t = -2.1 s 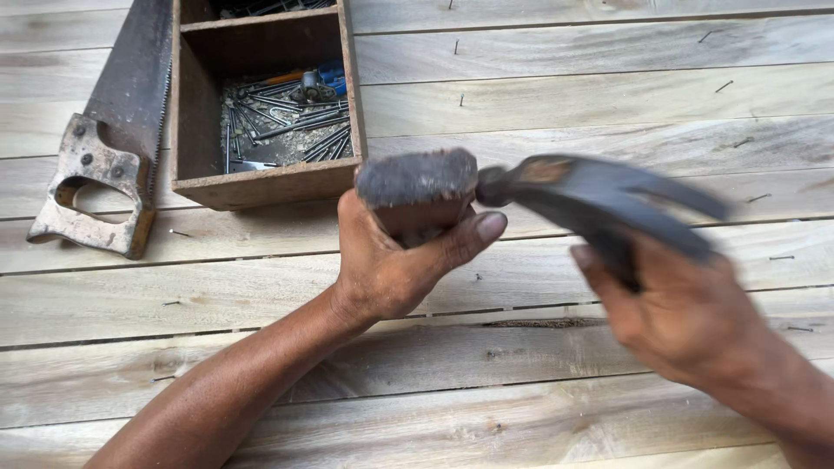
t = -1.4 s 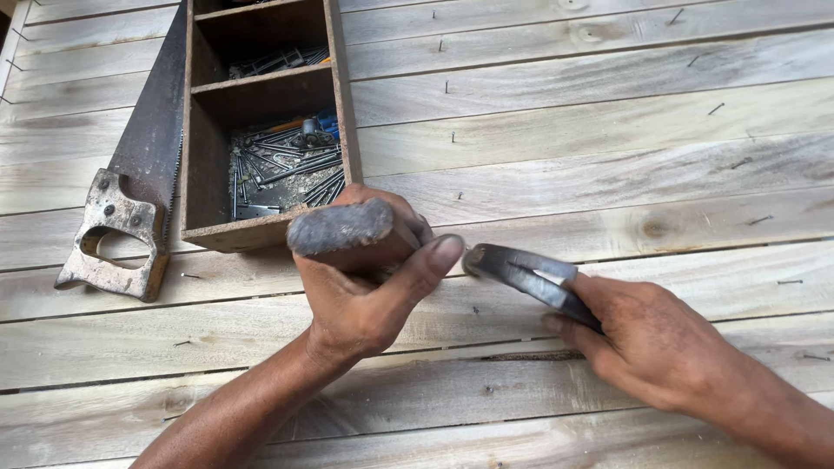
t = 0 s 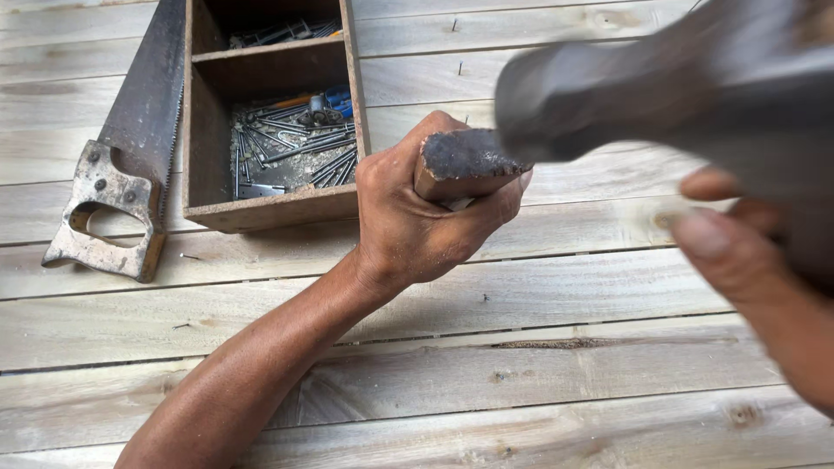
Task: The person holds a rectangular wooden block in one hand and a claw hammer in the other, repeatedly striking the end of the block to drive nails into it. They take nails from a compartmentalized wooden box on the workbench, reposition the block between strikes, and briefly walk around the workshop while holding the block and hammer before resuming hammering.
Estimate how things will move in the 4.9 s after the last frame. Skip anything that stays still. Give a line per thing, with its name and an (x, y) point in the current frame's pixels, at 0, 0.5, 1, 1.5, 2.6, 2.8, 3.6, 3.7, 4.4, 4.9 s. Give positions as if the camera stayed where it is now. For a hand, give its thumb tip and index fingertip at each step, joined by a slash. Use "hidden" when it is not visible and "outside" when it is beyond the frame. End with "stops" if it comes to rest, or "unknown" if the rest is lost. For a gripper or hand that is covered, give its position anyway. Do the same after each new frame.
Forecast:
dark rectangular wooden block: (467, 169) (439, 167) (455, 157) (447, 155) (439, 170) (441, 170) (436, 172) (441, 172) (424, 82) (480, 70)
black-handled claw hammer: (743, 124) (718, 148) (714, 110) (675, 125) (528, 190) (724, 66) (526, 182) (531, 182) (557, 127) (592, 85)
left hand: (519, 181)/(495, 163) (515, 174)/(492, 164) (513, 170)/(487, 151) (510, 166)/(483, 150) (502, 179)/(483, 166) (499, 180)/(476, 169) (501, 184)/(481, 171) (500, 191)/(485, 179) (490, 90)/(477, 100) (511, 88)/(506, 59)
right hand: (673, 204)/(692, 188) (653, 241)/(658, 216) (653, 202)/(665, 163) (636, 224)/(644, 184) (539, 226)/(552, 205) (640, 167)/(665, 154) (542, 230)/(564, 210) (545, 230)/(569, 209) (553, 193)/(577, 202) (574, 170)/(598, 161)

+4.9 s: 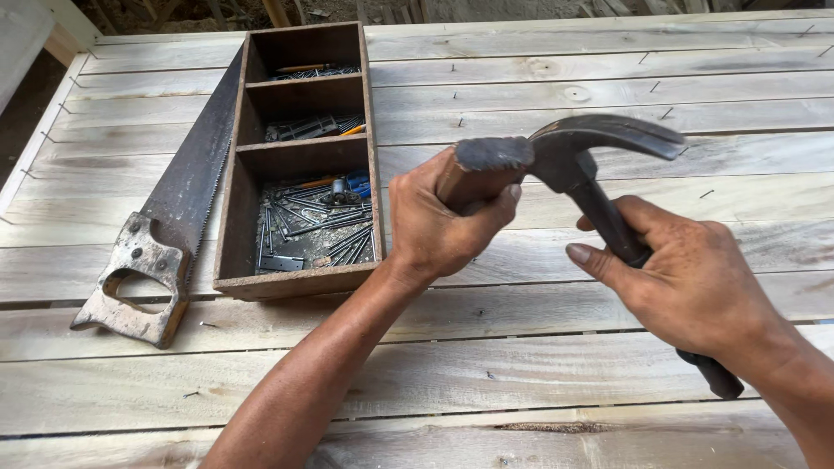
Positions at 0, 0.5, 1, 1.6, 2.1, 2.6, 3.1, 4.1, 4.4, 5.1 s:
dark rectangular wooden block: (482, 172) (474, 172) (473, 184) (471, 185) (456, 164) (452, 157) (443, 162) (430, 180) (434, 178) (425, 176)
black-handled claw hammer: (582, 185) (676, 168) (678, 191) (731, 156) (610, 115) (733, 72) (564, 109) (556, 128) (598, 139) (576, 128)
left hand: (509, 189)/(505, 165) (506, 187)/(500, 173) (504, 196)/(497, 182) (501, 193)/(491, 180) (495, 180)/(478, 179) (489, 180)/(471, 182) (485, 179)/(466, 176) (470, 186)/(452, 187) (479, 184)/(458, 183) (456, 181)/(452, 185)
right hand: (569, 258)/(591, 250) (634, 247)/(649, 232) (650, 253)/(660, 220) (644, 221)/(659, 195) (626, 199)/(644, 177) (615, 123)/(646, 100) (610, 188)/(631, 167) (567, 196)/(573, 142) (580, 206)/(600, 178) (562, 176)/(574, 158)

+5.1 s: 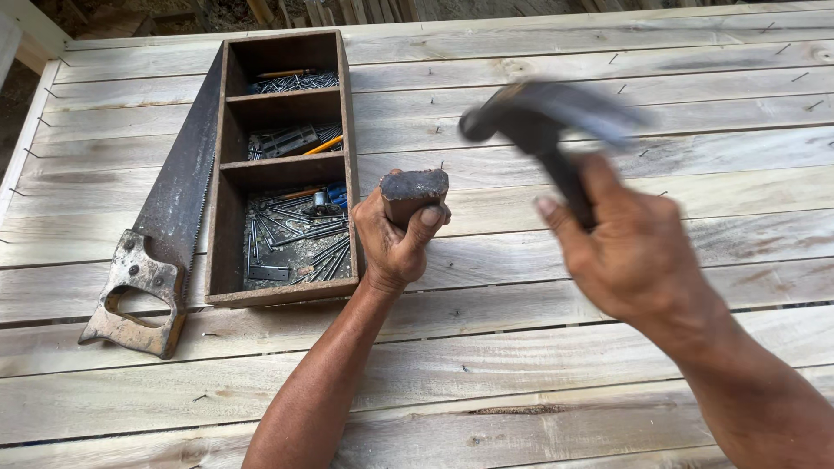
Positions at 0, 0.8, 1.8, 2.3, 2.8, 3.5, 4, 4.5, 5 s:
dark rectangular wooden block: (413, 197) (399, 193) (362, 175) (398, 145) (419, 142) (406, 136) (410, 139) (410, 140) (407, 146)
black-handled claw hammer: (550, 154) (484, 222) (499, 235) (496, 241) (497, 244) (594, 93) (556, 98) (473, 155) (457, 167)
left hand: (442, 206)/(438, 200) (423, 200)/(432, 197) (381, 187)/(398, 179) (430, 150)/(422, 143) (448, 154)/(436, 143) (439, 144)/(431, 139) (438, 147)/(430, 142) stops
right hand: (538, 199)/(548, 179) (497, 249)/(509, 242) (512, 278)/(526, 226) (508, 282)/(522, 232) (512, 286)/(521, 239) (542, 138)/(558, 80) (541, 155)/(556, 105) (491, 192)/(494, 165) (473, 197)/(476, 159)

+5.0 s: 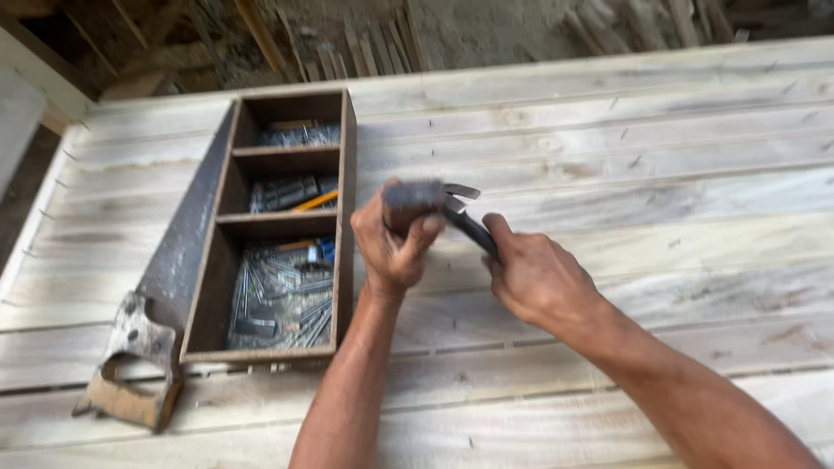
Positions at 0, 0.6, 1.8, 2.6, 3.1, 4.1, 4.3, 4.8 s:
dark rectangular wooden block: (412, 207) (413, 203) (373, 155) (426, 114) (416, 121) (375, 464) outside outside
black-handled claw hammer: (464, 221) (492, 194) (493, 178) (513, 155) (513, 157) (528, 436) outside outside
left hand: (443, 218)/(434, 199) (444, 214)/(436, 201) (406, 149)/(411, 132) (457, 105)/(452, 124) (447, 119)/(445, 133) outside outside outside
right hand: (482, 252)/(484, 212) (508, 241)/(520, 220) (497, 222)/(512, 207) (510, 209)/(526, 192) (505, 211)/(524, 185) outside/(531, 454) outside outside

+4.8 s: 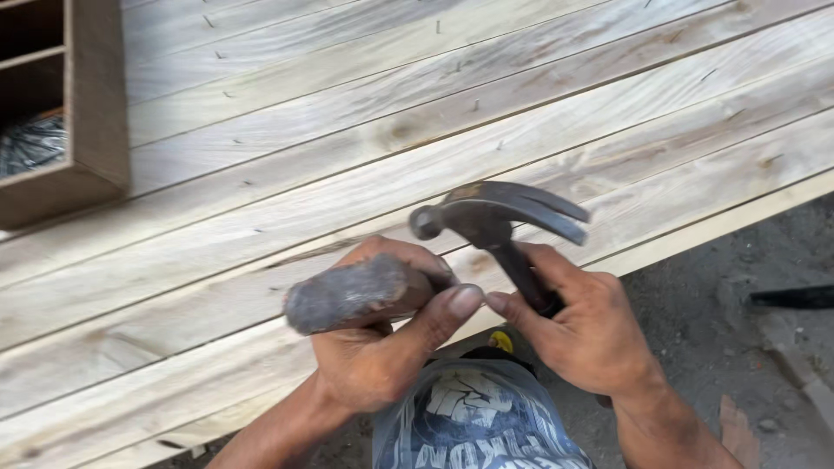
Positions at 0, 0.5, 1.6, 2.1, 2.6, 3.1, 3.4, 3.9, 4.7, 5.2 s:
dark rectangular wooden block: (365, 296) (505, 182) (512, 127) (513, 139) (521, 151) (522, 149) (519, 148) (521, 148) (490, 155) (482, 168)
black-handled claw hammer: (503, 250) (669, 222) outside (702, 22) (663, 51) (669, 230) outside (641, 248) (590, 262) (634, 261)
left hand: (464, 299)/(437, 304) (572, 185)/(551, 208) (558, 159)/(536, 178) (549, 173)/(529, 183) (553, 184)/(536, 182) (555, 186)/(539, 170) (554, 192)/(535, 183) (562, 188)/(541, 171) (554, 188)/(529, 192) (553, 188)/(529, 190)
right hand: (491, 299)/(505, 257) (656, 277)/(666, 233) (704, 63)/(710, 18) (694, 93)/(704, 65) (668, 125)/(678, 98) (665, 263)/(673, 225) (745, 247)/(743, 229) (659, 285)/(665, 284) (631, 289)/(625, 267) (657, 294)/(650, 277)

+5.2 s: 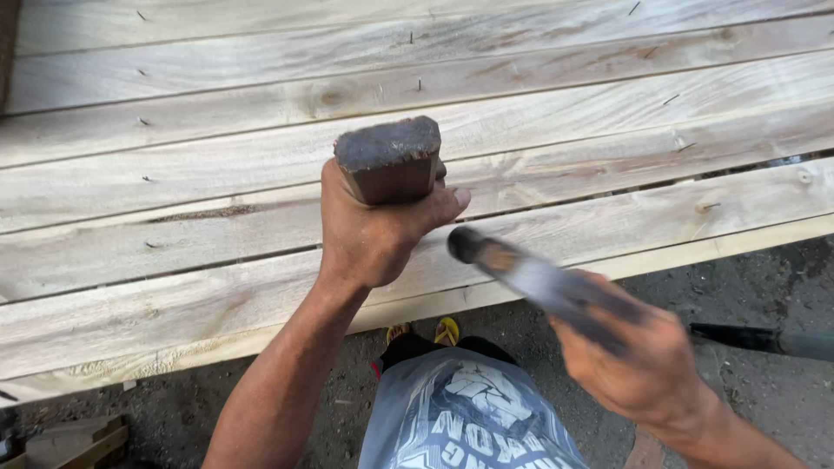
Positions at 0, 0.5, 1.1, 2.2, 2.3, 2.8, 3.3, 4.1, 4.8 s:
dark rectangular wooden block: (390, 163) (376, 209) (229, 135) (352, 91) (360, 93) (356, 94) (325, 84) (415, 80) outside
black-handled claw hammer: (547, 289) (515, 278) (542, 182) (505, 227) (549, 211) (680, 184) (610, 231) (488, 201) (403, 286)
left hand: (463, 200)/(439, 197) (452, 215)/(429, 200) (390, 123)/(357, 118) (433, 121)/(413, 124) (435, 118)/(413, 125) (432, 119)/(408, 130) (420, 110)/(397, 119) (453, 121)/(439, 118) (222, 433)/(213, 420)
right hand: (561, 326)/(557, 308) (543, 317)/(543, 271) (542, 230)/(558, 181) (571, 257)/(560, 232) (574, 247)/(573, 225) (592, 201)/(599, 182) (571, 240)/(567, 218) (519, 220)/(511, 176) (413, 288)/(400, 269)

